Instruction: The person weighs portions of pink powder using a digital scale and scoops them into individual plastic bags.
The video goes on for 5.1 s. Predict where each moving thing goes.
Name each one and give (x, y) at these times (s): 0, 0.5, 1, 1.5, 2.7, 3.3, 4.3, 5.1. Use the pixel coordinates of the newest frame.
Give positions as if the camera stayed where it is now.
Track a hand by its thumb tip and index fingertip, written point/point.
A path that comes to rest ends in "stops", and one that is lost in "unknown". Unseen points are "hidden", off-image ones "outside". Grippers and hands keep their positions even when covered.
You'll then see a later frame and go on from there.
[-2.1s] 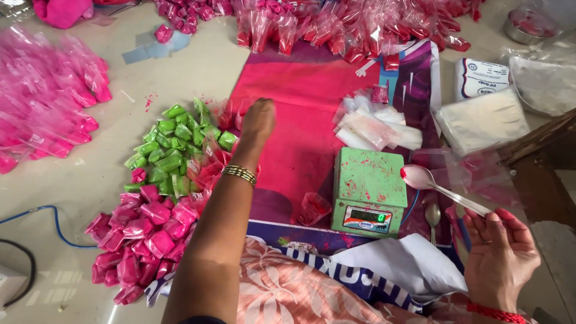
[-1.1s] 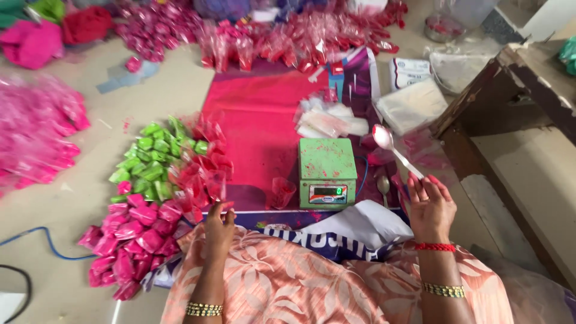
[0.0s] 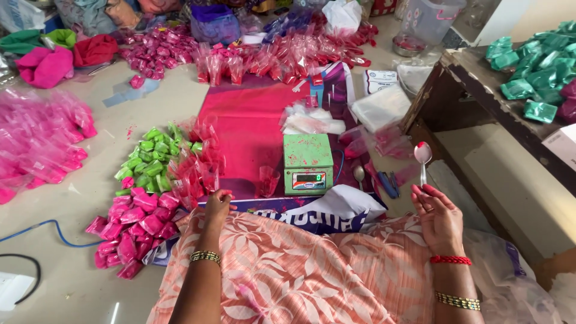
steel spoon: (423, 167) (413, 165) (408, 166) (403, 162) (369, 175) (311, 148) (273, 169) (313, 96)
left hand: (230, 194)/(231, 192) (231, 187)/(233, 186) (230, 186)/(232, 189) (230, 186)/(232, 189) (233, 185)/(234, 188) (236, 184)/(240, 186) (278, 188)/(271, 172) (275, 183)/(271, 174)
right hand: (427, 196)/(426, 188) (421, 196)/(417, 188) (415, 197)/(413, 189) (410, 196)/(406, 187) (389, 199)/(385, 191) (328, 170)/(328, 163) (287, 177)/(283, 170) (316, 95)/(311, 89)

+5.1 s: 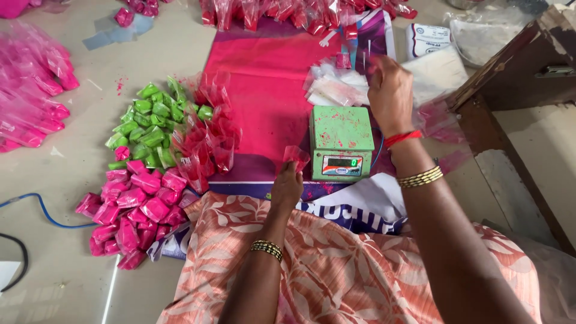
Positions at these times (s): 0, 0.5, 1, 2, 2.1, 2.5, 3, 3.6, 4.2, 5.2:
steel spoon: (372, 72) (334, 150) (421, 138) (308, 165) (309, 161) (323, 173) (328, 181) (292, 129) (172, 101) (170, 96)
left hand: (299, 172)/(295, 160) (292, 166)/(292, 163) (294, 170)/(295, 168) (314, 172)/(324, 178) (315, 173)/(323, 176) (304, 163)/(321, 176) (287, 155)/(301, 167) (292, 146)/(303, 153) (180, 107)/(195, 107) (182, 104)/(194, 101)
right hand: (378, 70)/(371, 61) (368, 160)/(360, 152) (444, 168)/(436, 161) (318, 199)/(318, 186) (315, 200)/(316, 186) (315, 201)/(313, 192) (314, 211)/(312, 203) (293, 164)/(288, 157) (251, 85)/(251, 80) (215, 82)/(213, 84)

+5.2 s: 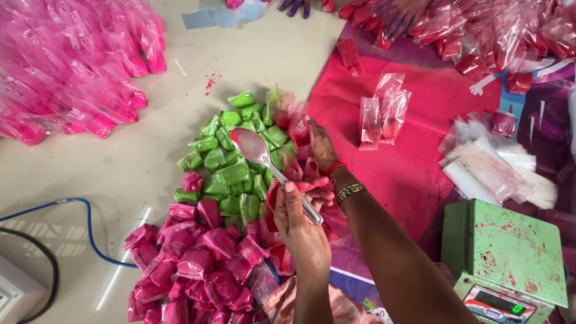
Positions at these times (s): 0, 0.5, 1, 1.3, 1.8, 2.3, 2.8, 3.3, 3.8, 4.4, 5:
small clear bag of pink powder: (369, 123) (369, 123) (369, 123) (367, 141) (373, 211) stops
small clear bag of pink powder: (392, 110) (392, 93) (391, 115) (385, 150) (399, 150) (400, 157) (378, 188) (378, 188) (378, 188) hidden hidden
small clear bag of pink powder: hidden hidden hidden (433, 130) (418, 117) (421, 120) (421, 120) (423, 126) (400, 189) (409, 193) (422, 197)
small clear bag of pink powder: hidden hidden hidden hidden (346, 160) (346, 160) (346, 160) (346, 160) (346, 160) (329, 160) (394, 167)
right hand: (312, 121)/(306, 117) (378, 87)/(393, 76) (366, 109)/(410, 85) (370, 130)/(371, 114) (404, 124)/(407, 116) (384, 140)/(386, 128) (400, 161)/(396, 145) (420, 141)/(419, 140) (400, 191)/(389, 176) (335, 176)/(325, 144) (398, 147)/(392, 142)

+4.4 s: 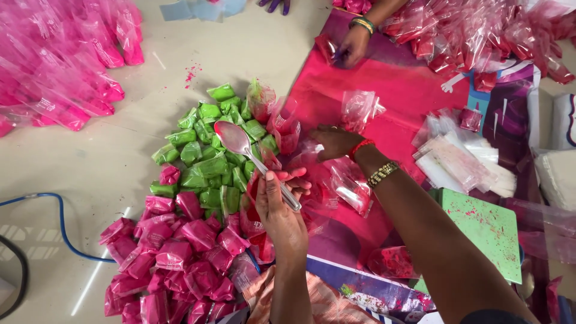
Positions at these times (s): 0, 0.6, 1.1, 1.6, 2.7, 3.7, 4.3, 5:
steel spoon: (255, 161) (255, 164) (258, 167) (259, 161) (260, 161) (264, 159) (263, 161) (373, 188)
small clear bag of pink powder: (312, 148) (371, 147) (387, 213) (373, 212) (373, 212) (373, 212) (373, 212) hidden
bunch of clear bags of pink powder: (359, 111) (359, 111) (359, 111) (359, 111) (403, 116) (410, 109) (410, 109) hidden
small clear bag of pink powder: (326, 49) (326, 49) (326, 49) (326, 49) (326, 49) (340, 97) (341, 141) hidden
left hand: (268, 177)/(284, 174) (268, 179)/(284, 178) (270, 181)/(287, 180) (272, 176)/(289, 175) (272, 177)/(287, 175) (276, 175)/(292, 174) (276, 176)/(291, 175) (381, 212)/(390, 206)
right hand: (318, 167)/(308, 136) (376, 135)/(372, 130) (392, 198)/(385, 190) (371, 104)/(386, 89) (423, 116)/(431, 106) (352, 119)/(355, 104) (352, 108)/(347, 111) (392, 240)/(398, 217)

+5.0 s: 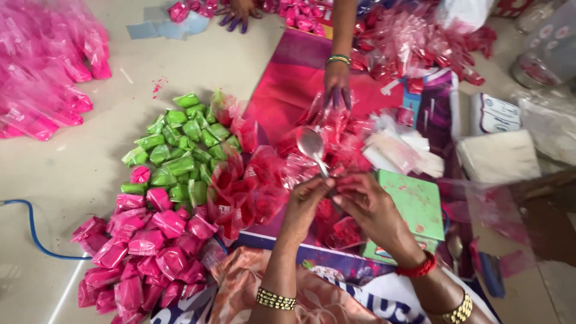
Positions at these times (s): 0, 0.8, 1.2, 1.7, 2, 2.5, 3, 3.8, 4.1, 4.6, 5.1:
steel spoon: (320, 163) (519, 282) (520, 291) (524, 287) (519, 281) (507, 283) (506, 295) (498, 290) (503, 294) (501, 295) (497, 293)
open bag of loose pink powder: (343, 232) (366, 241) (337, 231) (354, 272) stops
left hand: (328, 182)/(337, 179) (361, 217)/(358, 207) (337, 213)/(331, 210) (358, 242)/(353, 235) (327, 175)/(313, 175) (340, 166)/(343, 152) (319, 234)/(319, 217) (306, 226)/(291, 200) (301, 213)/(313, 186) (315, 224)/(312, 209) (319, 232)/(301, 215)
right hand: (337, 202)/(340, 184) (519, 314)/(514, 298) (525, 323)/(518, 308) (533, 321)/(524, 304) (531, 317)/(521, 300) (518, 316)/(509, 302) outside/(511, 312) outside/(505, 308) outside/(508, 311) outside/(508, 312) outside/(502, 310)

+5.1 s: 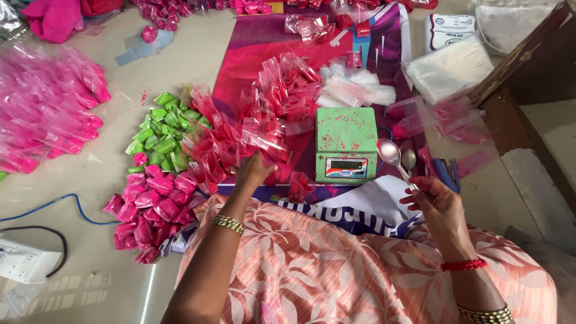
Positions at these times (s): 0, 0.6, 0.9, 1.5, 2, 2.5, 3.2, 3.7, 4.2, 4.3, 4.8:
steel spoon: (401, 170) (402, 172) (404, 170) (410, 162) (419, 159) (420, 165) (433, 174) (414, 180) (556, 158) (512, 163) (447, 170)
small clear bag of pink powder: (276, 153) (276, 153) (274, 158) (288, 146) (339, 122) stops
left hand: (277, 167)/(261, 157) (280, 175)/(268, 171) (264, 163)/(267, 169) (285, 131)/(281, 132) (342, 110)/(335, 108) (263, 157)/(260, 150) (250, 185)/(251, 185) (256, 188)/(257, 187) (236, 178)/(236, 175) (243, 181)/(245, 179) (247, 189)/(249, 187)
right hand: (414, 192)/(408, 182) (414, 192)/(410, 182) (417, 192)/(412, 181) (424, 186)/(418, 175) (431, 183)/(425, 174) (434, 184)/(429, 177) (440, 189)/(441, 178) (428, 200)/(424, 189) (522, 183)/(539, 170) (500, 188)/(508, 175) (453, 190)/(449, 181)

